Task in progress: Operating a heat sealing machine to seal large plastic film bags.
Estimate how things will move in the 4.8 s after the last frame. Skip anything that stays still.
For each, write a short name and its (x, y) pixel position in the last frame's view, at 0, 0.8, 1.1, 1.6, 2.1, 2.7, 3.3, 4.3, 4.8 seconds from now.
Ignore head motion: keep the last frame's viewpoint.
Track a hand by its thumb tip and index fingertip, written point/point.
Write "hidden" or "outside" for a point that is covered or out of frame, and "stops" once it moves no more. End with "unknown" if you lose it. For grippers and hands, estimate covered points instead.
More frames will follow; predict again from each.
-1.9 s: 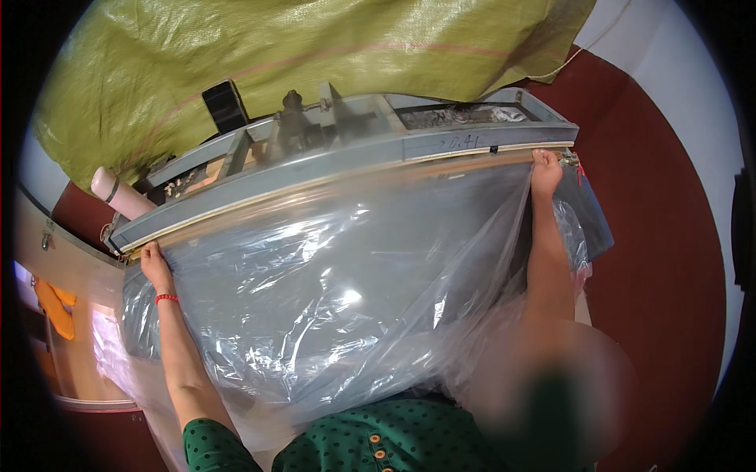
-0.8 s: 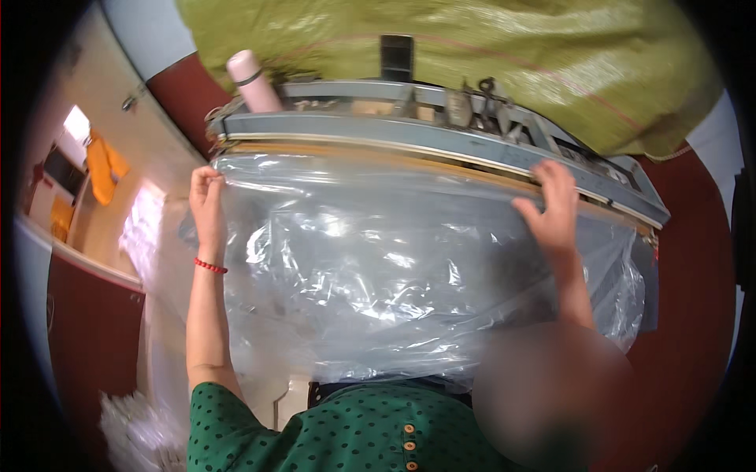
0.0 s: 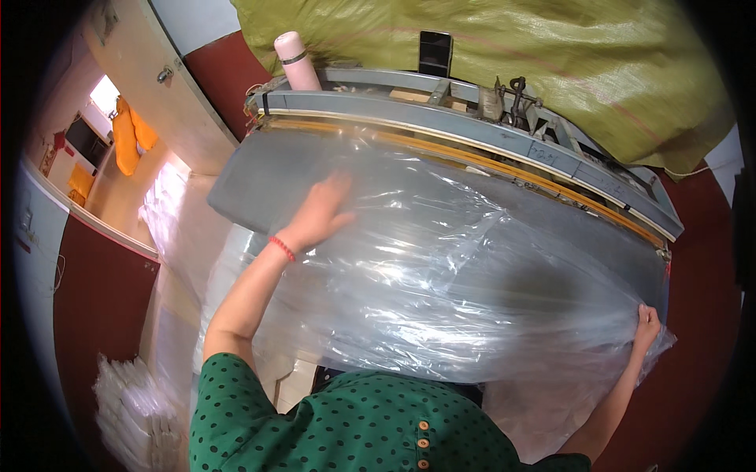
large clear plastic film: (425, 277) (452, 291) (439, 277) (440, 287) (457, 316) (468, 321) (466, 319) (473, 259) (483, 268)
left hand: (354, 215)/(350, 179) (469, 209)/(482, 190) (306, 81)/(301, 77) (398, 254)/(404, 208) (403, 204)/(409, 178) (455, 177)/(448, 172) (448, 183)/(443, 175) (298, 124)/(297, 130) (303, 128)/(303, 129)
right hand: (644, 306)/(645, 312) (642, 308)/(643, 312) (643, 308)/(643, 313) (643, 367)/(640, 372) (619, 403)/(615, 410) (611, 420)/(607, 424) (620, 419)/(618, 417) (646, 235)/(647, 240) (665, 263)/(669, 263)

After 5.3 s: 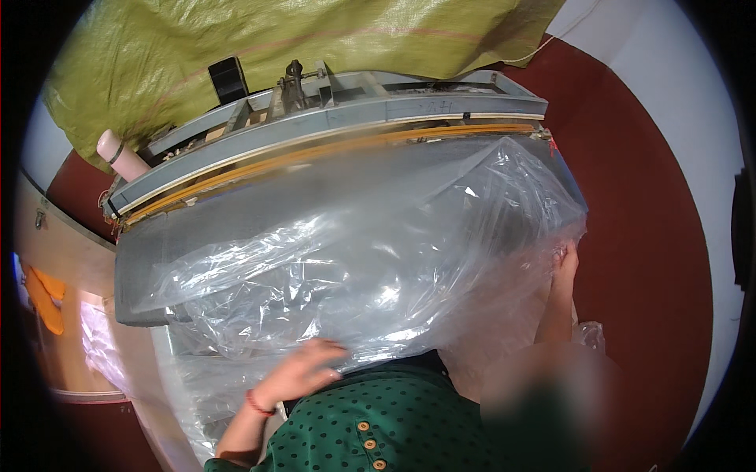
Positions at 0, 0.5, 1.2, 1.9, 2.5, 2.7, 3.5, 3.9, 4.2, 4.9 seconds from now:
large clear plastic film: (366, 271) (331, 283) (297, 308) (276, 324) (318, 341) (251, 332) (368, 253) (391, 275) (410, 274) (406, 276)
left hand: (320, 361)/(323, 344) (172, 335)/(171, 330) (282, 228)/(274, 214) (259, 298)/(261, 293) (166, 402)/(164, 396) (52, 295)/(49, 295) (140, 210)/(145, 205) (522, 343)/(532, 319) (486, 295)/(482, 272) (518, 344)/(518, 346)
right hand: (573, 238)/(568, 236) (442, 114)/(433, 94) (314, 221)/(310, 212) (260, 207)/(257, 200) (622, 219)/(622, 220) (612, 205)/(614, 206) (554, 171)/(564, 178) (553, 169)/(558, 177) stops

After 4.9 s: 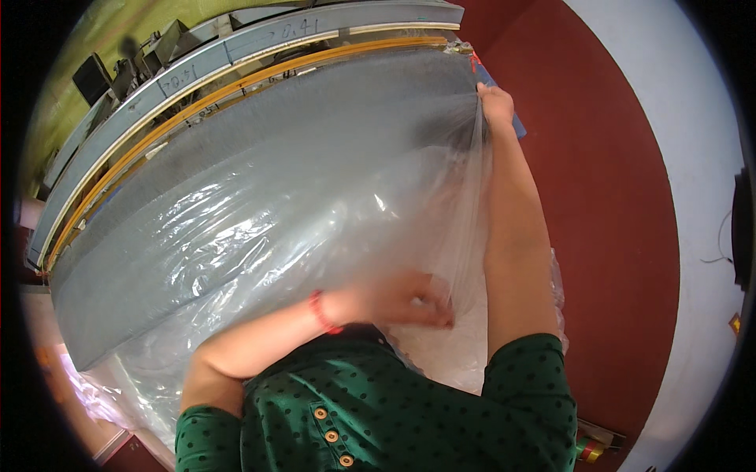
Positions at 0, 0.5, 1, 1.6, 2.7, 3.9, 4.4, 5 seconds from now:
large clear plastic film: (301, 242) (196, 340) (160, 337) (202, 294) (210, 243) (202, 248) (149, 346) (230, 324)
right hand: (478, 85)/(482, 94) (482, 88)/(484, 91) (491, 85)/(496, 89) (495, 88)/(498, 93) (494, 58)/(495, 56) (489, 62)/(490, 63) (107, 239)/(93, 201) (517, 97)/(514, 96)

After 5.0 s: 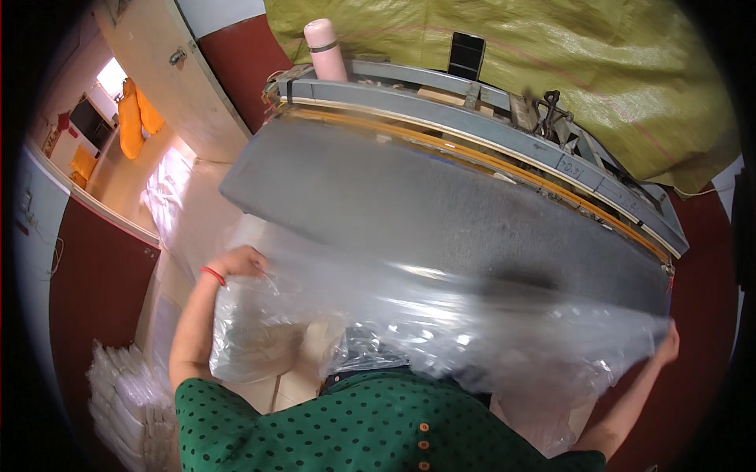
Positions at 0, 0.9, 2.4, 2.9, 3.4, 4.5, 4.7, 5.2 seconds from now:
large clear plastic film: (431, 324) (534, 311) (464, 304) (446, 289) (443, 292) (506, 288) (495, 277) (496, 266)
left hand: (262, 274)/(264, 272) (281, 118)/(272, 113) (212, 219)/(217, 227) (371, 235)/(385, 203) (362, 186)/(365, 166) (333, 128)/(337, 133) (316, 123)/(317, 130) (310, 117)/(309, 122)
right hand: (673, 324)/(671, 322) (666, 330)/(665, 333) (667, 323)/(667, 327) (667, 325)/(667, 328) (667, 325)/(667, 328) (683, 300)/(679, 301) (664, 271)/(663, 274) (664, 264)/(665, 266)

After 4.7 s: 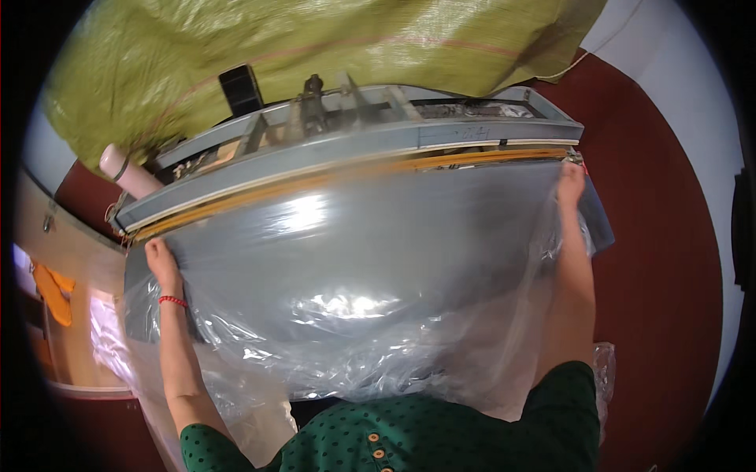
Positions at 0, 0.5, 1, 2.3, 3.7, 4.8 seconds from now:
large clear plastic film: (366, 289) (360, 279) (328, 300) (362, 329) (393, 323) (408, 323)
left hand: (157, 235)/(161, 240) (152, 230)/(154, 235) (152, 263)/(150, 260) (160, 277)/(153, 269) (430, 287)/(430, 269) (428, 263)/(425, 265)
right hand: (569, 162)/(570, 166) (566, 155)/(569, 156) (456, 118)/(460, 111) (607, 215)/(611, 218) (597, 205)/(602, 209) (598, 204)/(602, 209)

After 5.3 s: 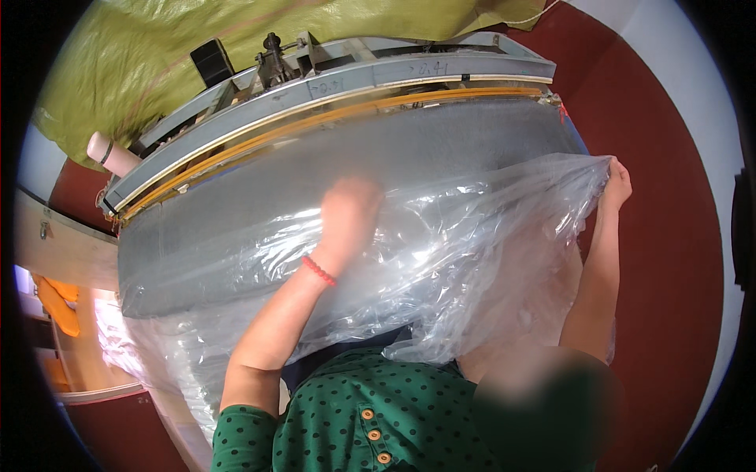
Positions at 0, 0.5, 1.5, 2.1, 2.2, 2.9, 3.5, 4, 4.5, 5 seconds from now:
large clear plastic film: (390, 265) (357, 231) (330, 237) (270, 290) (260, 295) (279, 285) (280, 269) (378, 253) (384, 234) (316, 309)
left hand: (376, 195)/(371, 189) (199, 165)/(205, 169) (194, 179)/(203, 187) (207, 234)/(200, 236) (201, 245)/(189, 250) (162, 329)/(160, 322) (138, 252)/(122, 247) (265, 188)/(279, 188) (492, 310)/(502, 302) (240, 336)/(249, 322)
right hand: (613, 159)/(611, 160) (484, 95)/(486, 101) (467, 103)/(472, 109) (247, 211)/(228, 193) (225, 222)/(218, 218) (424, 95)/(421, 100) (579, 143)/(583, 145) (566, 138)/(571, 145) stops

